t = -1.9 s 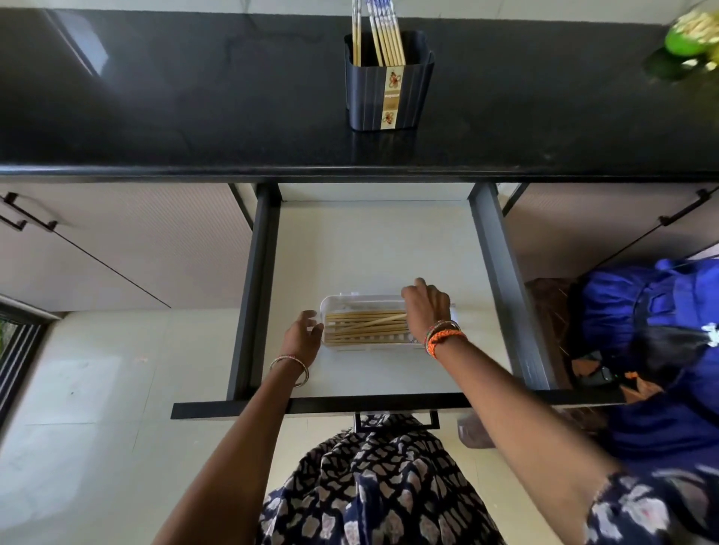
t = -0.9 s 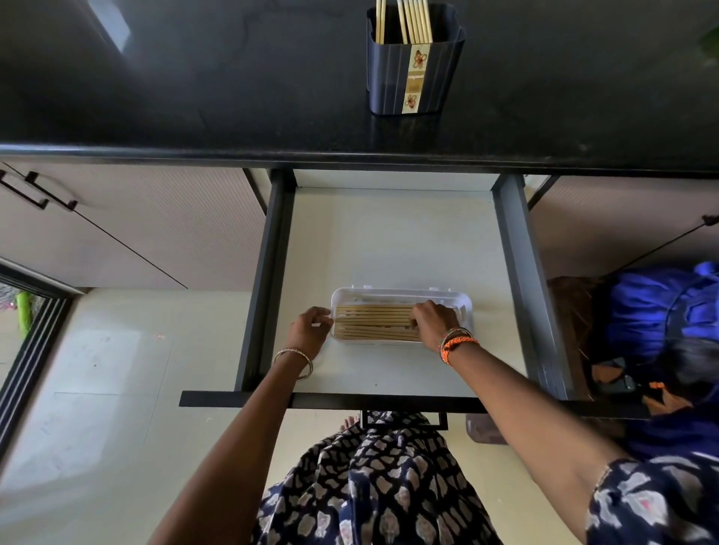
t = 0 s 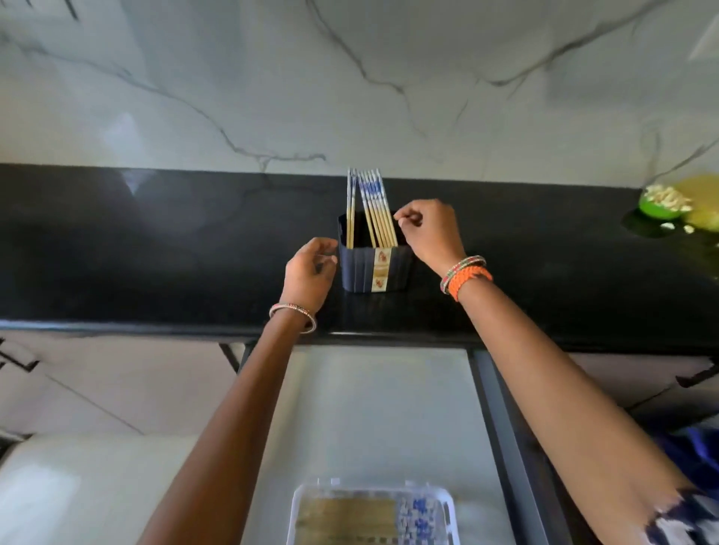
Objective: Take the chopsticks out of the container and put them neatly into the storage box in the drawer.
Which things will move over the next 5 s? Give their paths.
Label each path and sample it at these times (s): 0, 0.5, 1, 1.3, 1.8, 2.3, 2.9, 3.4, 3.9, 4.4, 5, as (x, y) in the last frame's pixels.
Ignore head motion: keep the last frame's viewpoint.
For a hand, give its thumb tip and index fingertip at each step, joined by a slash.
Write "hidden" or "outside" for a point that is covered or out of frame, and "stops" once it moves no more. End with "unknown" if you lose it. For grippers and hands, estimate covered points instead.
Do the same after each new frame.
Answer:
pair of blue-patterned wooden chopsticks: (389, 222) (388, 226) (410, 179) (460, 187) (401, 491) (372, 516) (372, 514) hidden hidden hidden hidden
pair of blue-patterned wooden chopsticks: hidden hidden hidden hidden hidden hidden hidden hidden (382, 228) (380, 227) (360, 236)
left hand: (331, 258)/(335, 245) (349, 242)/(355, 237) (353, 241)/(362, 223) (356, 274)/(356, 234) (301, 500)/(306, 481) (296, 527)/(287, 500) (294, 541)/(291, 515) (291, 526)/(291, 502) (341, 286)/(347, 270) (354, 254)/(358, 239) (351, 250)/(360, 246)
right hand: (404, 220)/(395, 221) (376, 193)/(388, 202) (413, 141)/(411, 147) (495, 140)/(484, 144) (446, 479)/(451, 492) (410, 512)/(406, 507) (394, 517)/(389, 507) (379, 513)/(376, 508) (418, 263)/(404, 261) (367, 185)/(369, 183) (345, 218)/(347, 216)

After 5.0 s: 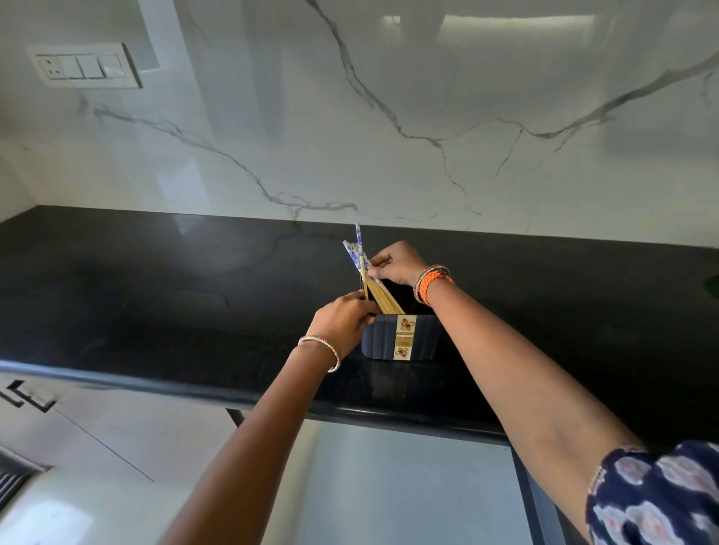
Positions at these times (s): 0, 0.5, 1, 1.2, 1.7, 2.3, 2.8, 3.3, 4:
pair of blue-patterned wooden chopsticks: (383, 294) (387, 295) (427, 200) (430, 288) outside outside hidden hidden hidden
pair of blue-patterned wooden chopsticks: hidden hidden hidden hidden hidden hidden (363, 313) (381, 299) (394, 284)
left hand: (369, 313)/(381, 308) (372, 316)/(381, 312) (369, 300)/(383, 289) (315, 369)/(334, 353) outside outside (315, 421)/(337, 400) (366, 320)/(366, 300) (363, 322)/(368, 310)
right hand: (368, 274)/(370, 271) (366, 269)/(370, 269) (454, 157)/(450, 150) (482, 257)/(476, 242) outside outside (419, 395)/(406, 387) (374, 290)/(379, 300) (386, 288)/(391, 298)

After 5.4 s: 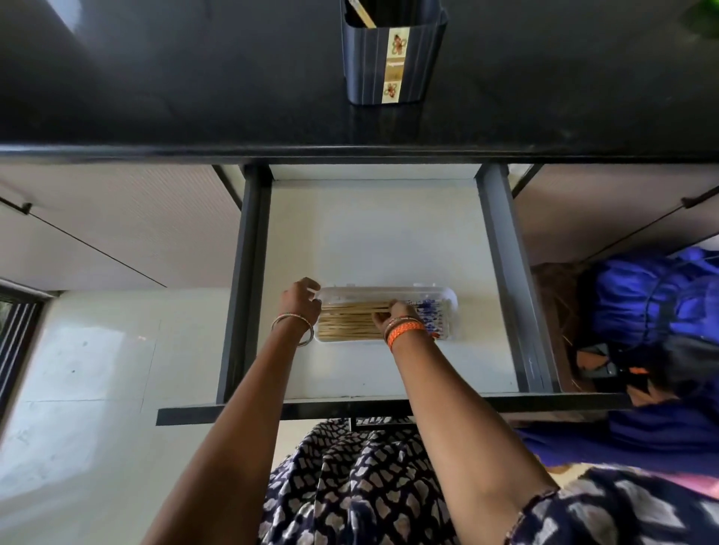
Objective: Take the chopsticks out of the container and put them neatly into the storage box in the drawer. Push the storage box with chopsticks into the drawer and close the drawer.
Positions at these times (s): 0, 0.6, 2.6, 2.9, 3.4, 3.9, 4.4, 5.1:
clear plastic storage box: (384, 314) (385, 319) (386, 311) (386, 315) (385, 342) (392, 356) stops
kitchen drawer with dark rails: (384, 292) (384, 292) (384, 292) (384, 292) (384, 292) (384, 286) (385, 293) (380, 204)
pair of blue-patterned wooden chopsticks: (365, 17) (365, 17) (379, 306) hidden hidden hidden hidden hidden
left hand: (316, 301)/(318, 288) (311, 192)/(323, 177) (316, 319)/(313, 309) (315, 324)/(312, 312) (314, 351)/(312, 340) (360, 405)/(354, 404) (357, 427)/(357, 403) (349, 226)/(346, 180)
right hand: (389, 309)/(392, 302) (394, 141)/(387, 150) (395, 300)/(391, 297) (400, 319)/(401, 331) (435, 333)/(417, 329) (420, 421)/(422, 408) (435, 425)/(427, 417) (419, 229)/(414, 205)

